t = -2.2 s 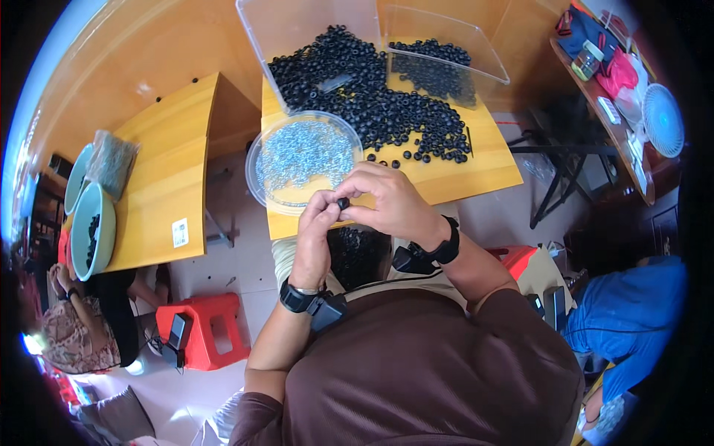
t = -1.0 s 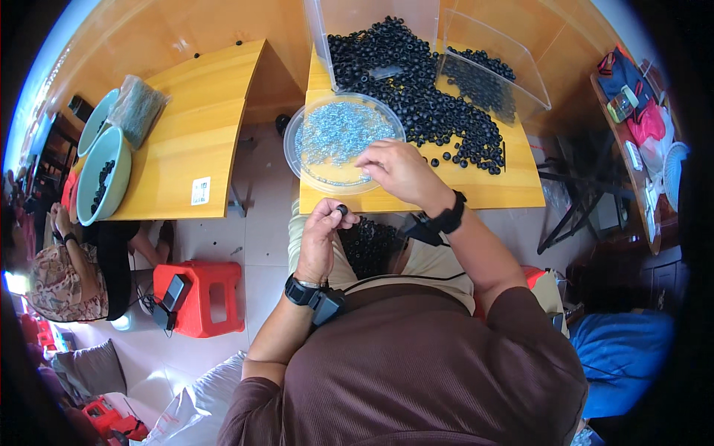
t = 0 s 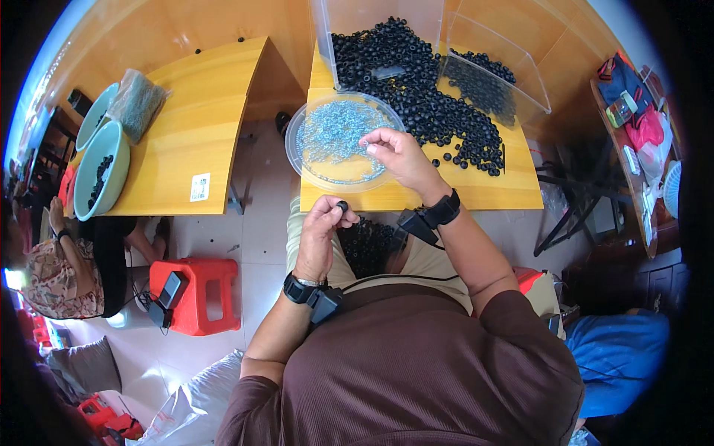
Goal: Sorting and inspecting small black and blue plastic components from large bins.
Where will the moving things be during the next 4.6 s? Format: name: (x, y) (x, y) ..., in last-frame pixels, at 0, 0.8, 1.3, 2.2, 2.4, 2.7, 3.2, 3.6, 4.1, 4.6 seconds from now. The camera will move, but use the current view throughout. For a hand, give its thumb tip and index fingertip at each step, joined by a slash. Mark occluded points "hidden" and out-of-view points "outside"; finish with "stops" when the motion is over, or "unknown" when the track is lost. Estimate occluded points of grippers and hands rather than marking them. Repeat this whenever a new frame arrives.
black plastic cord lock shell: (343, 206) (350, 171) (360, 171) (346, 157) (341, 153) (341, 144) (356, 165) (365, 187) (364, 205) (363, 208)
left hand: (338, 207)/(344, 208) (344, 172)/(348, 170) (356, 171)/(361, 172) (341, 156)/(349, 157) (336, 153)/(343, 153) (337, 147)/(343, 149) (353, 166)/(356, 171) (359, 182)/(367, 186) (359, 204)/(364, 206) (358, 207)/(364, 209)
right hand: (369, 149)/(362, 144) (360, 156)/(352, 152) (365, 168)/(362, 164) (354, 149)/(356, 160) (361, 145)/(359, 147) (362, 143)/(357, 142) (370, 164)/(365, 160) (370, 195)/(366, 179) (463, 137)/(459, 133) (450, 140)/(452, 141)

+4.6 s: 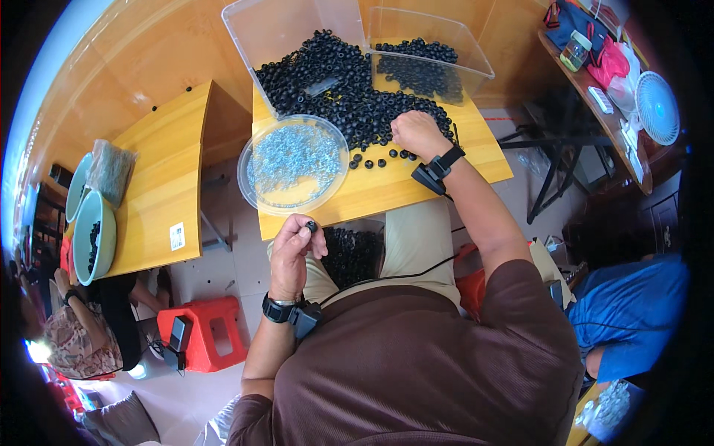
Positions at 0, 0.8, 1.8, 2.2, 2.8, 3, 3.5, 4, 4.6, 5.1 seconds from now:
black plastic cord lock shell: (311, 226) (321, 224) (317, 223) (314, 225) (316, 226) (316, 223) (319, 215) (324, 218) (329, 215) (333, 218)
left hand: (304, 227)/(313, 227) (311, 225)/(325, 224) (308, 224)/(321, 223) (308, 232)/(317, 220) (311, 229)/(320, 221) (311, 224)/(322, 220) (313, 216)/(326, 214) (315, 214)/(330, 214) (316, 216)/(339, 217) (322, 218)/(344, 226)
right hand: (398, 135)/(400, 136) (330, 209)/(326, 211) (326, 207)/(314, 206) (330, 214)/(316, 212) (323, 217)/(312, 216) (323, 215)/(315, 214) (327, 218)/(320, 202) (330, 224)/(321, 201) (333, 219)/(326, 201) (337, 219)/(332, 204)

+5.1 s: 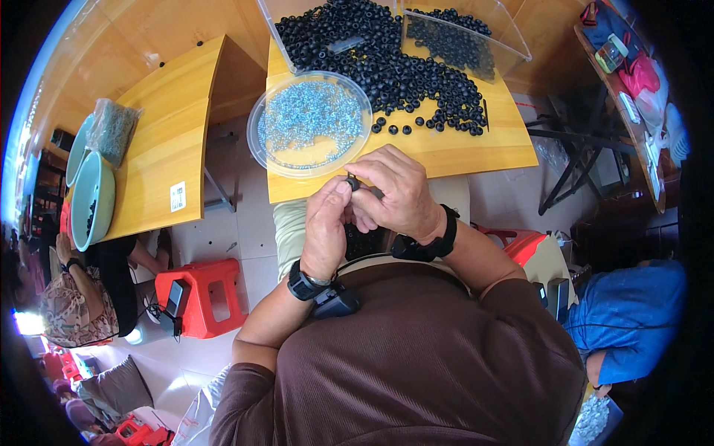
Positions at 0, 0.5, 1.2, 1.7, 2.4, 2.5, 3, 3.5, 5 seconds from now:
left hand: (341, 183)/(364, 194) (337, 179)/(360, 181) (333, 185)/(351, 185) (338, 188)/(360, 196) (345, 191)/(363, 202) (345, 191)/(362, 202) (340, 176)/(362, 185) (339, 180)/(358, 193) (336, 182)/(353, 185)
right hand: (356, 186)/(354, 168) (353, 191)/(348, 172) (347, 193)/(341, 173) (355, 190)/(352, 169) (361, 193)/(358, 178) (361, 193)/(357, 178) (357, 189)/(357, 179) (352, 190)/(346, 174) (360, 184)/(354, 170)

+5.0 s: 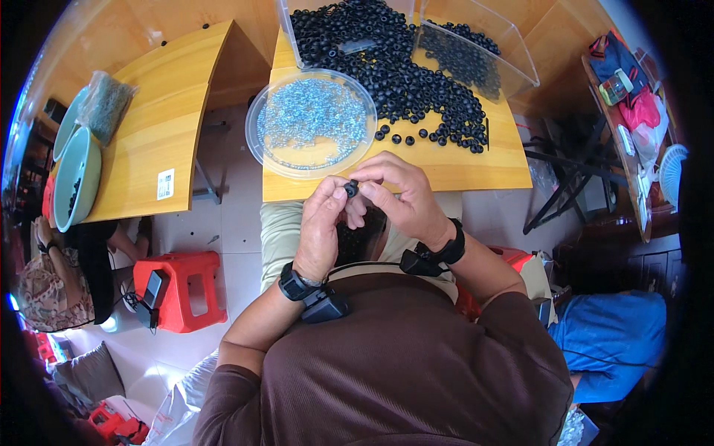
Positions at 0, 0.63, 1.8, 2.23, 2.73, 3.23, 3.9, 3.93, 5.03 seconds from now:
black plastic cord lock shell: hidden hidden hidden (424, 108) (364, 171) (343, 192) (324, 202) (318, 201) (310, 202)
left hand: (339, 188)/(355, 192) (342, 188)/(356, 191) (323, 185)/(336, 186) (326, 185)/(339, 188) (351, 175)/(367, 170) (335, 190)/(348, 188) (317, 200)/(328, 203) (312, 200)/(323, 203) (306, 203)/(313, 206)
right hand: (363, 193)/(358, 177) (361, 179)/(360, 178) (418, 117)/(418, 113) (422, 115)/(420, 105) (369, 176)/(362, 158) (347, 204)/(330, 185) (335, 192)/(336, 183) (335, 185)/(337, 178) (324, 146)/(324, 143)

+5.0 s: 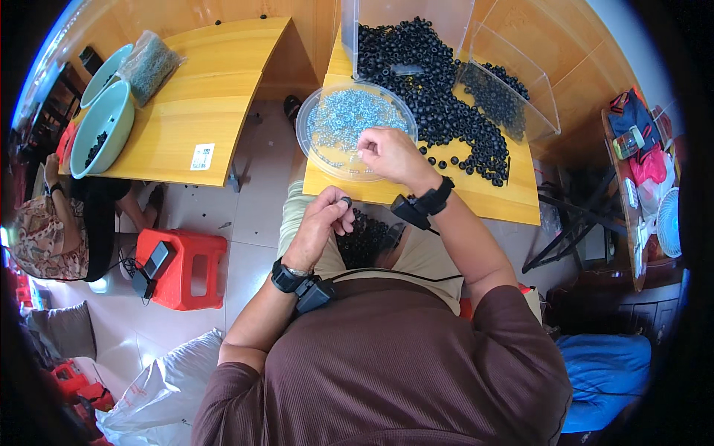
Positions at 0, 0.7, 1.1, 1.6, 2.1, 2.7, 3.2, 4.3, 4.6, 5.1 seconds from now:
black plastic cord lock shell: (346, 202) (369, 181) (377, 191) (367, 195) (368, 194) (370, 197) (376, 197) (366, 201) stops
small bluish metal spring: (359, 154) (381, 183) (380, 191) hidden hidden hidden hidden hidden hidden hidden
black plastic plunger: hidden hidden hidden hidden hidden hidden (437, 139) (372, 188) (377, 184) (376, 193)
left hand: (343, 202)/(348, 206) (365, 188)/(368, 176) (369, 200)/(373, 189) (366, 191)/(370, 193) (363, 193)/(368, 198) (366, 197)/(371, 199) (373, 197)/(376, 200) (360, 201)/(368, 200) (365, 201)/(371, 202) (369, 203)/(375, 203)
right hand: (365, 153)/(366, 151) (390, 188)/(388, 186) (386, 196)/(388, 194) (377, 206)/(375, 189) (418, 156)/(417, 154) (427, 147)/(430, 146) (442, 140)/(439, 134) (382, 185)/(372, 179) (382, 182)/(375, 180) (384, 190)/(380, 188)

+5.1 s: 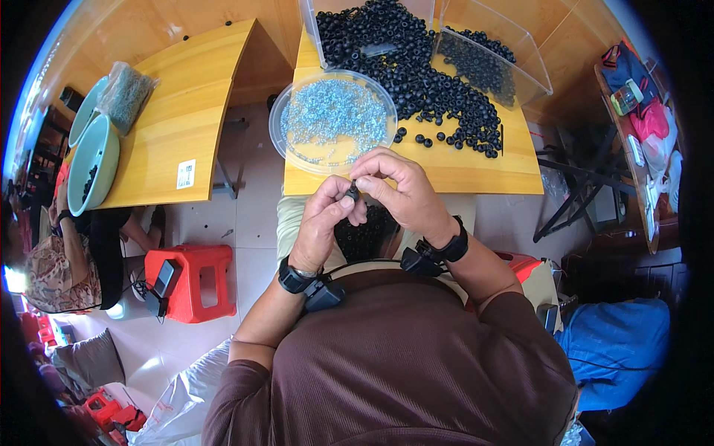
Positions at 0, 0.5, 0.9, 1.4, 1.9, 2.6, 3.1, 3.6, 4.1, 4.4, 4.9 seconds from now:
black plastic cord lock shell: (351, 194) (351, 189) (360, 188) (361, 186) (361, 186) (363, 186) (368, 191) (375, 191) (509, 16) hidden hidden
black plastic plunger: (354, 185) (353, 182) (361, 180) (360, 178) (361, 181) (362, 178) (369, 182) (375, 189) (509, 16) hidden hidden
left hand: (348, 197)/(357, 195) (348, 193)/(357, 193) (354, 187)/(364, 190) (354, 183)/(368, 189) (353, 186)/(370, 190) (353, 181)/(371, 187) (355, 189)/(374, 205) (360, 187)/(378, 205) (344, 188)/(361, 199) (336, 186)/(354, 196) unknown
right hand: (362, 181)/(358, 179) (362, 194)/(357, 180) (363, 196)/(362, 172) (363, 196)/(364, 172) (370, 184)/(364, 179) (360, 196)/(368, 173) (370, 198)/(375, 178) (374, 199)/(375, 181) (508, 22)/(515, 5) (433, 92)/(432, 89) (406, 137)/(403, 131)

